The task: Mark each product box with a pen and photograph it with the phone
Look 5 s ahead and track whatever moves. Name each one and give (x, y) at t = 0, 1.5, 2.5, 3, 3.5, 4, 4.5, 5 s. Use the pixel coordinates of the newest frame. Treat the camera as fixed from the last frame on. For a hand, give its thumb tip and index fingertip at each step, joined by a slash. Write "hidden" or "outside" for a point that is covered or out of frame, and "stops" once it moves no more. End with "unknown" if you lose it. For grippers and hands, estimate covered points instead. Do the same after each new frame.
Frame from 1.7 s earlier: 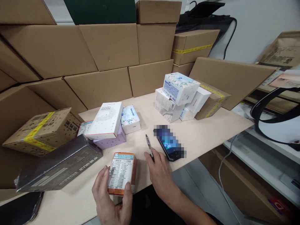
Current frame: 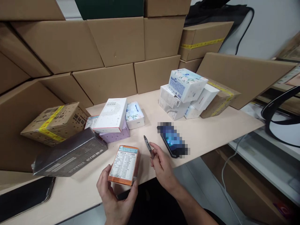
small orange and green product box: (125, 165) (125, 165) (123, 162) (133, 157) (132, 160) (138, 163) (133, 156) (130, 155)
black pen: (149, 147) (140, 156) (141, 150) (148, 146) (151, 155) (174, 162) (154, 155) (146, 150)
left hand: (133, 180)/(105, 169) (133, 181)/(106, 169) (129, 177)/(105, 169) (138, 178)/(141, 168) (130, 179)/(125, 166) (135, 184)/(133, 172) (141, 177)/(143, 167) (138, 170)/(142, 166)
right hand: (155, 156)/(149, 144) (138, 162)/(138, 148) (145, 157)/(142, 147) (151, 155)/(149, 143) (155, 154)/(148, 150) (170, 159)/(165, 155) (138, 155)/(139, 152) (133, 150)/(132, 149)

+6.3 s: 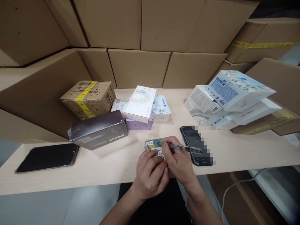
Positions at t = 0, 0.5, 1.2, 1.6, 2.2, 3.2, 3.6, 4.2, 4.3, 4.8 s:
small orange and green product box: (157, 148) (164, 157) (168, 157) (170, 163) (164, 170) (164, 175) (163, 173) (164, 171) (166, 170) (167, 164)
black pen: (183, 148) (195, 160) (194, 169) stops
black rugged phone: (196, 145) (196, 145) (196, 145) (193, 143) (179, 162) (178, 169) (179, 171) (186, 173) (191, 170) (199, 146)
left hand: (164, 168)/(168, 164) (163, 168)/(168, 163) (162, 166)/(168, 162) (164, 169)/(169, 163) (155, 170)/(156, 155) (159, 172)/(160, 158) (156, 171)/(157, 156) (155, 169)/(154, 154) (155, 169)/(154, 153) (148, 158)/(144, 142)
right hand: (164, 142)/(162, 146) (181, 149)/(174, 136) (189, 155)/(209, 142) (189, 151)/(204, 140) (176, 177)/(198, 157) (172, 176)/(192, 156) (172, 175)/(193, 155) (175, 174)/(196, 153) (179, 172)/(201, 151) (189, 150)/(206, 137)

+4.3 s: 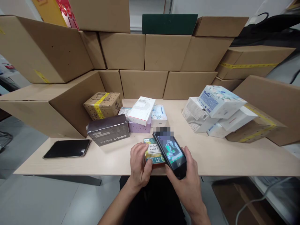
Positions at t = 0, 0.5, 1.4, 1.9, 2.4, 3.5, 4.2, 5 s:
small orange and green product box: (154, 152) (156, 151) (155, 153) (181, 113) (182, 116) stops
black rugged phone: (171, 153) (187, 144) stops
white and blue floral tissue pack: (159, 116) (159, 116) (159, 116) (159, 116) (159, 116) (162, 146) (149, 151) (148, 150)
left hand: (149, 160)/(148, 146) (145, 152)/(143, 139) (134, 152)/(137, 143) (139, 151)/(141, 142) (140, 151)/(143, 143) unknown
right hand: (169, 164)/(186, 146) (182, 151)/(198, 140) (153, 168)/(161, 150) (180, 119)/(188, 111) (162, 122)/(162, 112) (168, 162)/(175, 145) (165, 162)/(169, 145) (162, 161)/(164, 145)

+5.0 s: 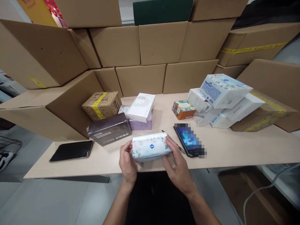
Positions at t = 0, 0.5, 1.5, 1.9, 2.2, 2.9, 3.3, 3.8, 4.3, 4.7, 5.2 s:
black pen: (178, 146) (178, 146) (178, 146) (178, 146) (167, 135) (200, 147) (189, 138) (175, 141) (171, 139) (171, 139) (177, 151)
left hand: (125, 151)/(129, 141) (133, 150)/(129, 140) (136, 156)/(126, 144) (135, 159)/(126, 146) (141, 159)/(138, 146) (160, 161)/(157, 148) (162, 158)/(158, 147) (160, 156)/(156, 145) (159, 156)/(155, 145) (160, 156)/(156, 145) (154, 150)/(151, 141)
right hand: (165, 157)/(166, 140) (166, 156)/(172, 138) (173, 159)/(175, 141) (177, 155)/(175, 140) (174, 145)/(170, 139) (204, 144)/(198, 135) (182, 133)/(169, 131) (159, 136)/(158, 138) (158, 136)/(158, 142) (159, 136)/(158, 142) (184, 149)/(172, 136)

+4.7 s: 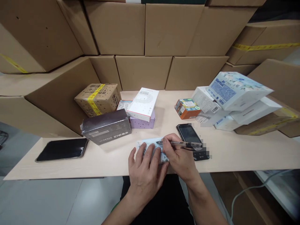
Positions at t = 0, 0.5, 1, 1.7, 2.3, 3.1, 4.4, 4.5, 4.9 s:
black pen: (181, 144) (188, 159) (181, 164) stops
black rugged phone: (192, 139) (192, 139) (192, 139) (194, 142) (163, 150) (163, 149) (198, 143) (198, 144) (193, 144)
white and blue floral tissue pack: (154, 149) (153, 144) (155, 145) (154, 146) (143, 145) (143, 145) (154, 148) stops
left hand: (164, 160)/(160, 149) (157, 153)/(154, 143) (157, 156)/(155, 147) (156, 157)/(156, 149) (151, 159)/(150, 145) (151, 160)/(150, 145) (149, 162)/(152, 147) (148, 162)/(151, 148) (140, 160)/(141, 145)
right hand: (165, 139)/(163, 146) (189, 152)/(176, 137) (183, 149)/(178, 135) (190, 153)/(206, 139) (161, 164)/(176, 147) (161, 164)/(176, 146) (192, 153)/(213, 140) (191, 152)/(210, 140) (188, 152)/(202, 141)

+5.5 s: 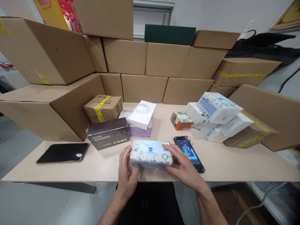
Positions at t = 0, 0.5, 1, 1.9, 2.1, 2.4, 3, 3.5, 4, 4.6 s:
black pen: (169, 160) (169, 160) (169, 160) (169, 160) (169, 160) (178, 151) (175, 148) (176, 153) (183, 152) (180, 154)
white and blue floral tissue pack: (151, 154) (190, 113) stops
white power bank box: (142, 114) (142, 114) (142, 114) (146, 172) (143, 161) (141, 155) (143, 155) (146, 151) (150, 150) (151, 154)
left hand: (135, 162)/(130, 148) (136, 161)/(131, 147) (137, 160)/(133, 147) (114, 155)/(121, 146) (119, 157)/(116, 148) (122, 157)/(117, 147) (120, 154)/(119, 148) (126, 156)/(126, 147) (131, 157)/(124, 144) (128, 161)/(128, 154)
right hand: (168, 164)/(164, 146) (189, 120)/(203, 111) (149, 131)/(149, 118) (174, 173)/(166, 164) (173, 165)/(170, 152) (171, 162)/(168, 156) (172, 158)/(170, 149) (167, 156)/(167, 148) (178, 154)/(174, 148) (173, 160)/(173, 152)

